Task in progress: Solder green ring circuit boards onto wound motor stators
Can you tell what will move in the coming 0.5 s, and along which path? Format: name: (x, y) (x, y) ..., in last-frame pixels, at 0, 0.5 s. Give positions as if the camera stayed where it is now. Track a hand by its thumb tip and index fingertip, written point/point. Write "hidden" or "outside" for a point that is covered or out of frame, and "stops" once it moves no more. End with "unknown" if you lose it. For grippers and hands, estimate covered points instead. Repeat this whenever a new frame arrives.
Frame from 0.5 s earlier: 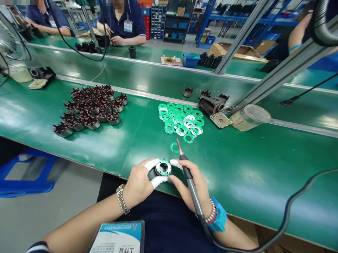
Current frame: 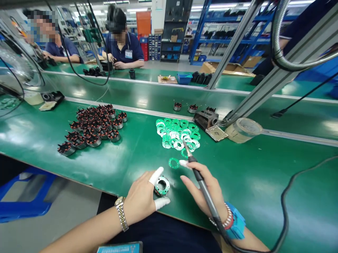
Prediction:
motor stator with green ring board: (162, 186) (143, 119)
soldering iron: (201, 183) (224, 161)
left hand: (165, 198)/(162, 170) (148, 123)/(143, 115)
right hand: (184, 175)/(185, 164) (210, 158)/(210, 151)

